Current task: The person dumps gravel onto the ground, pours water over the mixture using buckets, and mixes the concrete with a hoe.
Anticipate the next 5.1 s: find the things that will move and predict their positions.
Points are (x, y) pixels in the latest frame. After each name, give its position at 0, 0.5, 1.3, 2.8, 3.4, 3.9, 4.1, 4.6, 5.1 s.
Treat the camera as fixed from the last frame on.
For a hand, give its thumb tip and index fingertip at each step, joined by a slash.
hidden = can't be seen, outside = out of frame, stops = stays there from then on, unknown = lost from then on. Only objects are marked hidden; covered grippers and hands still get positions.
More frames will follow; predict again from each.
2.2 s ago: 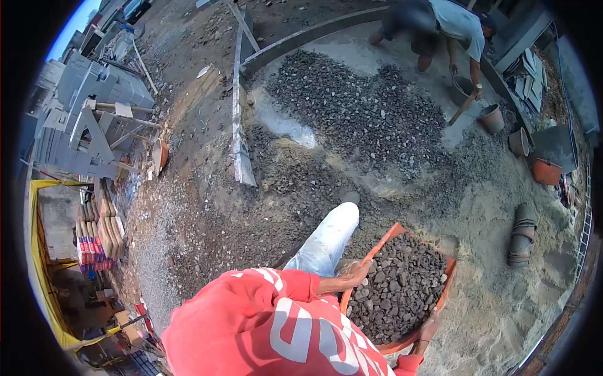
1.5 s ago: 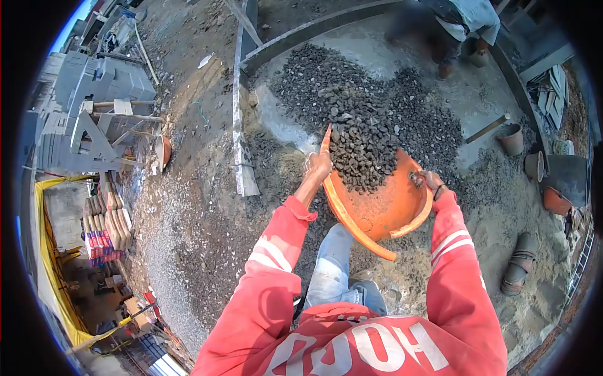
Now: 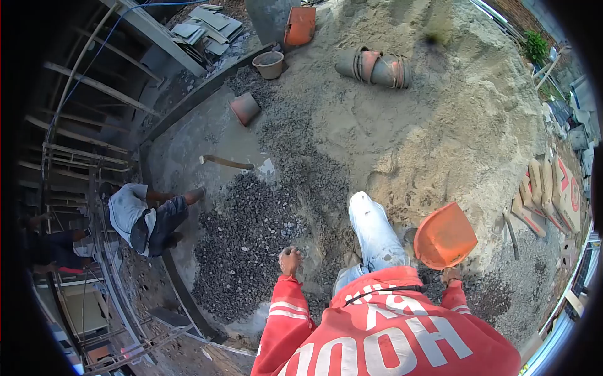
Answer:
stack of dull orange buckets: (391, 71) (391, 71) (391, 78) outside (294, 18) (282, 12) (277, 10) outside outside
stack of gray and bright orange buckets: (356, 64) (356, 64) (357, 60) (253, 54) (256, 33) (260, 38) (256, 44) (256, 50) (268, 91)
left hand: (294, 249)/(296, 248) (325, 121)/(322, 122) (355, 50)/(341, 43) (246, 34)/(247, 42) (249, 17)/(246, 22) (251, 19)/(245, 30) (248, 24)/(246, 33) (245, 30)/(252, 37) (258, 72)/(265, 74)
right hand: (445, 268)/(444, 270) (411, 129)/(424, 131) (395, 71)/(412, 80) outside (279, 10)/(282, 9) (286, 17)/(289, 14) (268, 0)/(270, 1) outside outside

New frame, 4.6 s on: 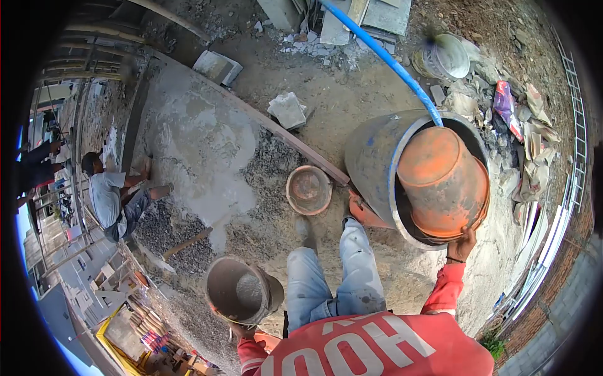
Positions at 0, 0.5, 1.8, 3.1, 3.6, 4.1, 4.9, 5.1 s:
stack of dull orange buckets: (443, 183) (402, 134) (213, 132) stops
stack of gray and bright orange buckets: (242, 291) (237, 275) (267, 208) hidden hidden (428, 190) (474, 194) (489, 198)
left hand: (232, 314)/(238, 308) (228, 297)/(234, 297) (228, 276)/(206, 249) (407, 144)/(396, 114) (405, 146)/(395, 115) (428, 156)/(419, 130) (450, 188)/(452, 180) (445, 185)/(454, 170)
right hand: (466, 229)/(468, 221) (421, 244)/(479, 210) (316, 238)/(317, 215) (383, 151)/(399, 153) (389, 162)/(402, 160) (421, 200)/(441, 201) (451, 220)/(460, 219) (442, 234)/(454, 225)

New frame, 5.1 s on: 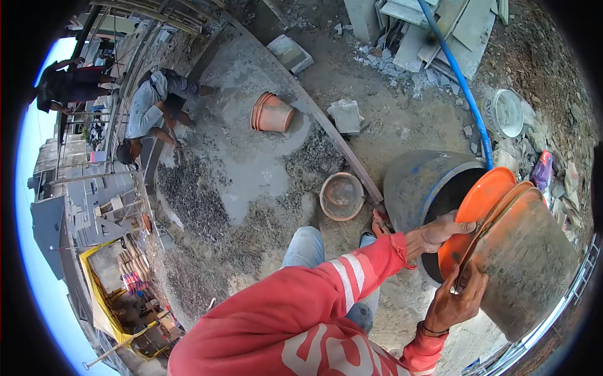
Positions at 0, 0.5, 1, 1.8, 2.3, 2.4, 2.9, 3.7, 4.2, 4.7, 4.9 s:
stack of gray and bright orange buckets: (504, 249) (305, 142) (295, 135) stops
single cement-stained orange bucket: (341, 196) (338, 193) (335, 190) (340, 193) (380, 257) (392, 271) (456, 224) (454, 223) (452, 223) (482, 249) (478, 261)
left hand: (473, 224)/(484, 215) (257, 147)/(265, 145) (287, 132)/(282, 123) (319, 181)/(312, 175) (336, 153)/(339, 142) (394, 165)/(395, 144) (453, 179)/(458, 153) (445, 177)/(451, 153) (448, 178)/(452, 157) (459, 216)/(443, 189) (430, 245)/(418, 230)
right hand: (458, 264)/(471, 259) (252, 183)/(264, 175) (315, 187)/(326, 186) (342, 210)/(345, 211) (417, 286)/(420, 290) (443, 302)/(447, 303) (453, 212)/(458, 206) (460, 211)/(458, 212) (470, 232)/(469, 241) (531, 280)/(524, 295) (478, 367)/(489, 355)

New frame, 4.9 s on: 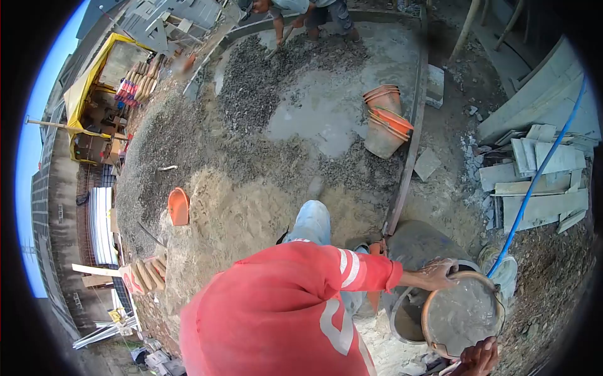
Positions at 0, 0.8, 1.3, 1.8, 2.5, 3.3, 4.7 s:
single cement-stained orange bucket: (462, 315) (270, 128) (220, 91) (239, 111) (254, 102) (379, 193) (371, 196)
left hand: (456, 282)/(452, 270) (265, 141)/(266, 145) (224, 97)/(227, 97) (233, 105)/(235, 107) (262, 88)/(263, 92) (352, 174)/(355, 164) (311, 236)/(320, 225)
right hand: (488, 343)/(492, 340) (251, 107)/(261, 109) (215, 85)/(221, 85) (229, 90)/(233, 92) (276, 69)/(279, 74) (389, 284)/(384, 287) (337, 302)/(332, 302)

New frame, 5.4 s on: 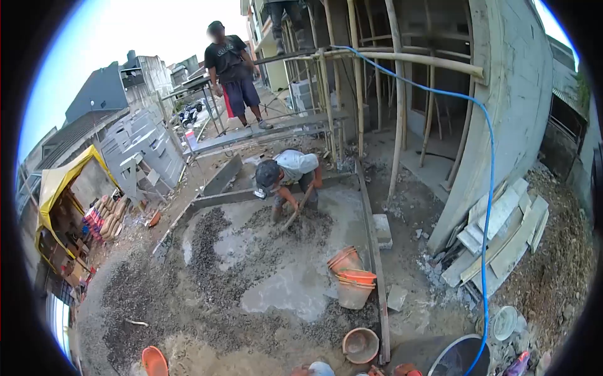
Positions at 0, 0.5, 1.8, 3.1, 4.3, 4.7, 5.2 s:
hoe with pale wooden handle: (137, 322) (137, 322) (137, 322) (135, 319) (137, 264) (150, 258) (161, 263)

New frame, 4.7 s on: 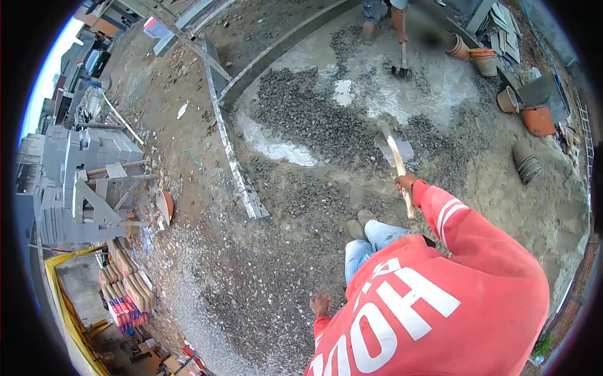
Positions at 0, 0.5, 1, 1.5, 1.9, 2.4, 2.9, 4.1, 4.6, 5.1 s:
hoe with pale wooden handle: (399, 164) (411, 138) (419, 118) (284, 64) (262, 73) (317, 59) (272, 59) (281, 78) (312, 56) (271, 70)
left hand: (318, 293)/(316, 292) (294, 233)/(292, 231) (344, 116)/(341, 116) (300, 73)/(300, 76) (260, 78)/(259, 80) (333, 67)/(335, 68) (271, 64)/(270, 68) (278, 89)/(280, 92) (335, 54)/(332, 61) (273, 77)/(273, 81)
right hand: (395, 182)/(396, 184) (428, 237)/(431, 238) (436, 149)/(441, 151) (346, 87)/(344, 80) (304, 80)/(301, 77) (362, 55)/(360, 54) (311, 61)/(307, 61) (309, 74)/(307, 75) (364, 43)/(362, 43) (299, 68)/(296, 68)

